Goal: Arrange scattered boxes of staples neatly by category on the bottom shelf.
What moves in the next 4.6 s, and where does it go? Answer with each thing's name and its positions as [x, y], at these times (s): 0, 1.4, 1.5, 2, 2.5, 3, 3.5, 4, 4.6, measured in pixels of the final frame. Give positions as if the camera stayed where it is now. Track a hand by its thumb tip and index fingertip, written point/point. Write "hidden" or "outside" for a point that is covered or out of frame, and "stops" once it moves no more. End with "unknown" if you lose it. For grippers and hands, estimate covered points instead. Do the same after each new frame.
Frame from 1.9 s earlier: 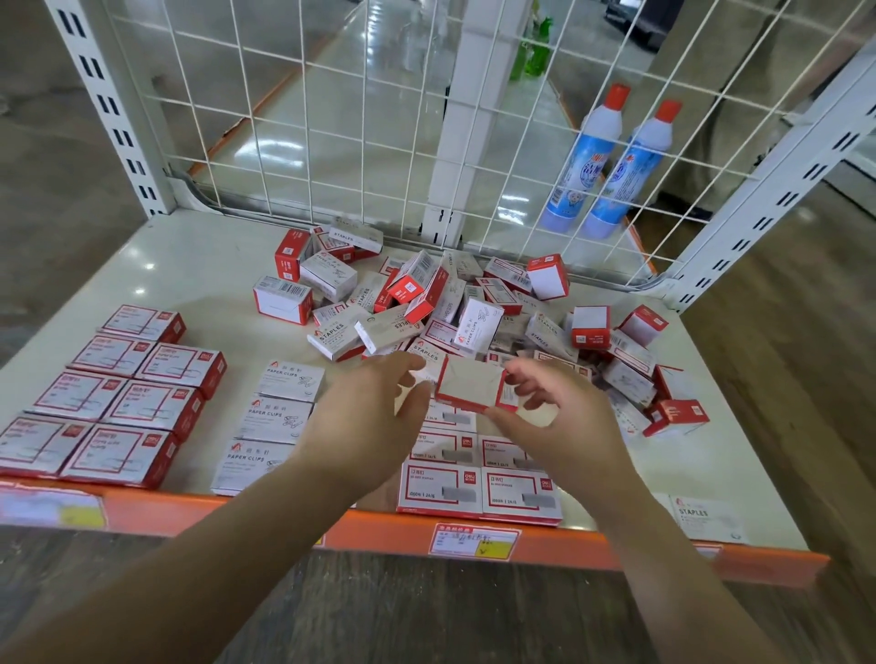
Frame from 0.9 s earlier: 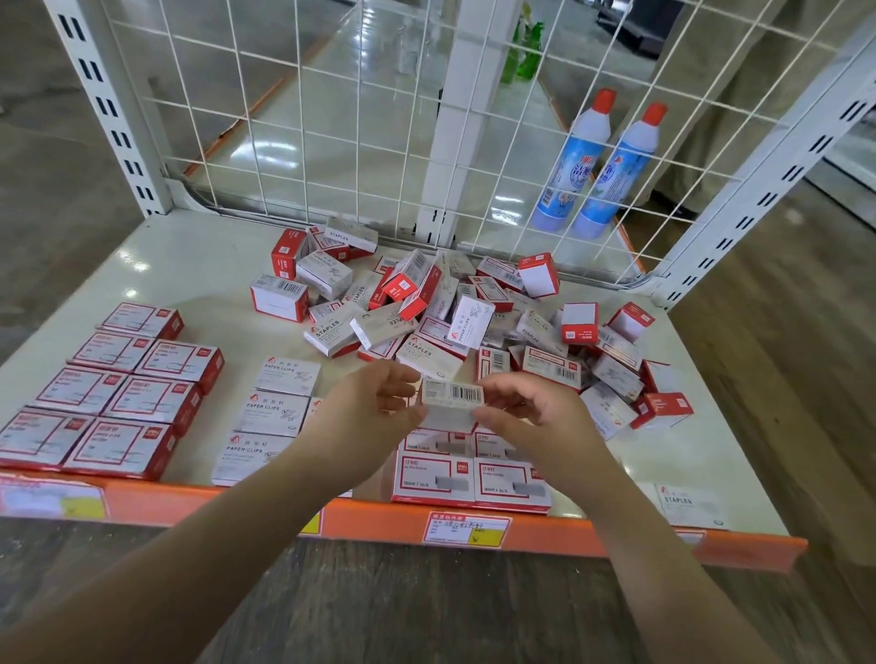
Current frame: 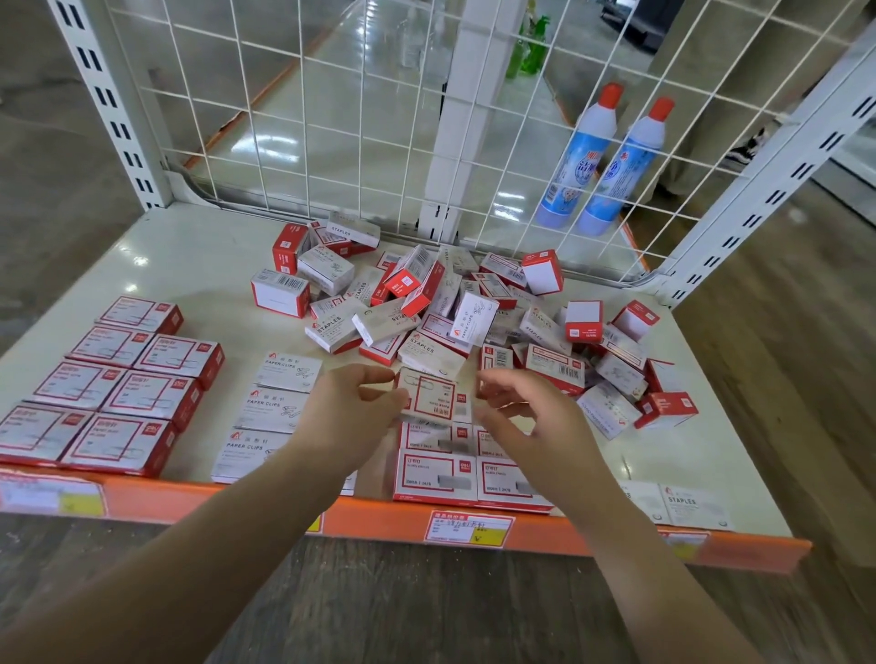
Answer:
red and white paper clip box: [433, 396] [443, 385] [440, 389] [442, 383] [434, 397] [412, 380] [301, 332] [222, 311] [196, 321]
left hand: [403, 381]/[401, 371] [406, 374]/[432, 380] [401, 368]/[426, 377] [409, 378]/[423, 376] [403, 397]/[410, 373] [361, 375]/[364, 354] [191, 370]/[202, 357] [164, 343]/[188, 333] [163, 354]/[180, 360]
right hand: [465, 400]/[466, 368] [470, 383]/[470, 377] [459, 396]/[466, 380] [458, 403]/[458, 361] [444, 419]/[444, 369] [422, 397]/[421, 355] [310, 343]/[320, 307] [225, 315]/[243, 288] [205, 327]/[207, 320]

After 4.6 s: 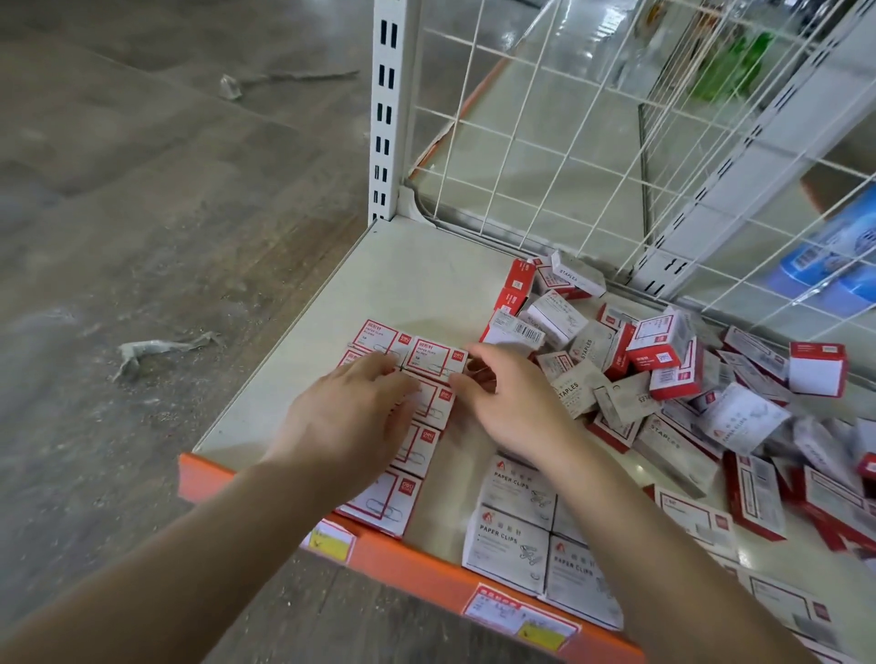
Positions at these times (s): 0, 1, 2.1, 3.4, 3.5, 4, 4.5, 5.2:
white staples box: [676, 455] hidden [676, 453] [747, 520] [743, 520] [751, 521] [834, 569] outside
left hand: [416, 399]/[418, 402] [517, 409]/[508, 379] [734, 577]/[704, 513] [690, 519]/[696, 513] [685, 516]/[693, 512] [678, 502]/[674, 469] [780, 583]/[775, 549] outside
right hand: [447, 371]/[442, 358] [589, 418]/[567, 398] [682, 477]/[712, 495] [787, 558]/[791, 486] [782, 557]/[787, 485] [791, 567]/[822, 520] [869, 601]/[863, 548] outside

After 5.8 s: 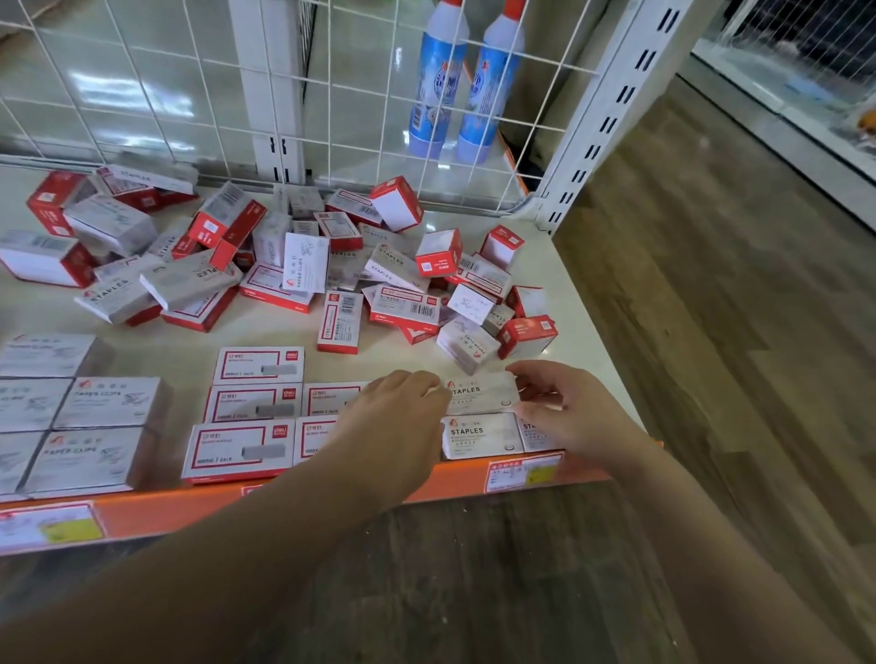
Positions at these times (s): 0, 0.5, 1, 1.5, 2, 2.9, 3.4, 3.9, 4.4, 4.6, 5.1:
white staples box: [480, 394] [479, 396] [475, 397] [474, 397] [460, 396] stops
white paper clip box: [467, 344] [467, 344] [467, 344] [467, 344] [467, 344] [458, 351] [370, 354] [344, 379] [350, 340] [336, 336] [315, 349]
left hand: [454, 414]/[469, 365] [469, 411]/[470, 364] [471, 409]/[469, 358] [467, 410]/[463, 358] [432, 380]/[442, 353] [383, 376]/[390, 349] [342, 355]/[349, 342] [328, 372]/[333, 342] [336, 379]/[346, 361] [318, 363]/[328, 338] [276, 357]/[289, 331]
right hand: [511, 399]/[494, 368] [505, 392]/[493, 366] [505, 389]/[494, 360] [496, 405]/[488, 366] [488, 363]/[493, 339] [462, 365]/[473, 343] [378, 382]/[386, 330] [352, 365]/[334, 329] [375, 318]/[375, 283] [367, 326]/[368, 278] [343, 382]/[333, 316]

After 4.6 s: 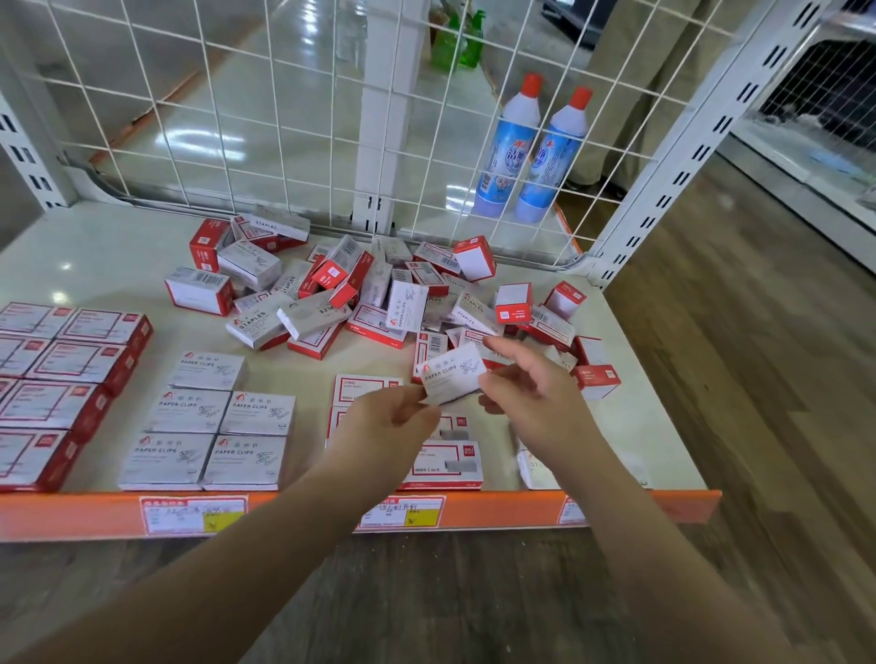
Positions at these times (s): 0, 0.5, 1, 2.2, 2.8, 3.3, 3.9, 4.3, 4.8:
white paper clip box: [452, 372] [437, 382] [421, 391] [295, 360] [268, 373] stops
left hand: [435, 394]/[435, 373] [400, 386]/[405, 365] [386, 404]/[395, 377] [244, 393]/[269, 370] [241, 400]/[264, 377] [240, 401]/[263, 384] [262, 380]/[276, 345] [250, 368]/[268, 352] [229, 367]/[249, 351]
right hand: [479, 366]/[476, 325] [454, 412]/[453, 356] [440, 417]/[436, 361] [316, 372]/[309, 335] [286, 369]/[290, 347] [281, 372]/[289, 362] [334, 334]/[334, 327] [300, 336]/[290, 286] [302, 324]/[282, 285]

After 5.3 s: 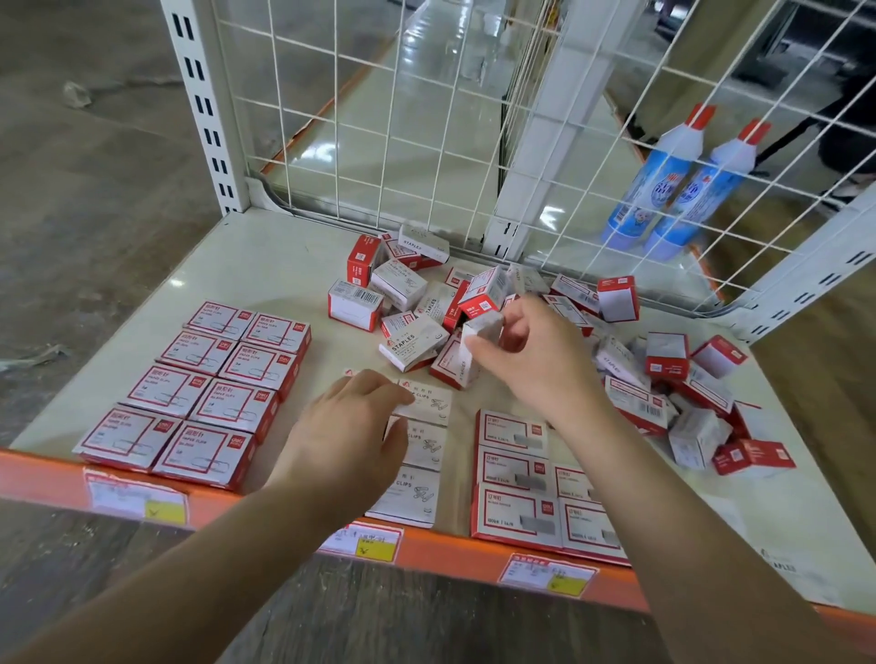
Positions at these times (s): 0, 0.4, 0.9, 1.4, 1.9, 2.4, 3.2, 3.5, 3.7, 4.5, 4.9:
white staples box: [480, 335] [464, 384] [452, 409] [454, 407] [474, 418] [520, 424] [703, 480] [754, 502] [764, 507] [776, 523] [778, 529]
left hand: [409, 400]/[419, 371] [459, 415]/[443, 379] [418, 387]/[427, 386] [419, 406]/[419, 375] [442, 432]/[438, 383] [484, 431]/[471, 375] [669, 536]/[681, 495] [727, 585]/[738, 522] [748, 592]/[745, 528] [797, 584]/[783, 531] [804, 574]/[802, 517]
right hand: [468, 332]/[494, 325] [473, 352]/[488, 368] [473, 384]/[461, 370] [484, 398]/[477, 380] [500, 437]/[495, 387] [548, 445]/[537, 394] [732, 503]/[725, 453] [781, 526]/[776, 484] [798, 533]/[783, 488] [820, 539]/[791, 492] [793, 521]/[773, 494]

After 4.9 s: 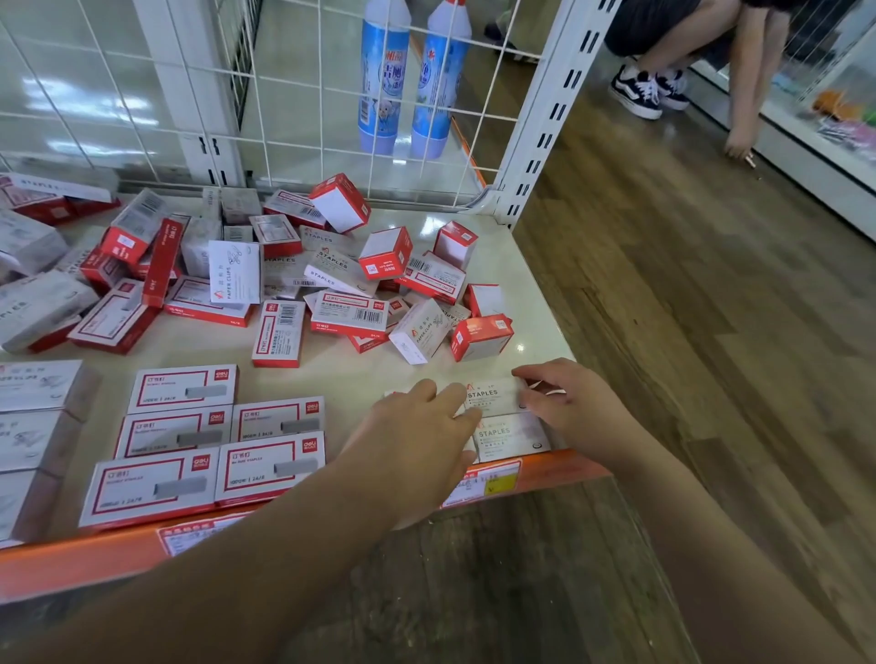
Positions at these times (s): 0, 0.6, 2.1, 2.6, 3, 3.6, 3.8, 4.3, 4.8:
red and white paper clip box: [482, 337] [482, 337] [256, 380] [245, 401] [244, 398] [233, 382] [216, 379] [78, 350] outside
left hand: [495, 434]/[504, 380] [483, 418]/[484, 370] [183, 337]/[199, 391] [181, 384]/[192, 367] [173, 396]/[176, 365] [167, 410]/[179, 370] [147, 407]/[154, 358] outside outside
right hand: [517, 384]/[508, 364] [513, 348]/[512, 307] [211, 406]/[212, 361] [261, 376]/[243, 351] [244, 369]/[220, 368] [231, 348]/[212, 340] [217, 347]/[187, 343] [70, 309]/[30, 299] outside

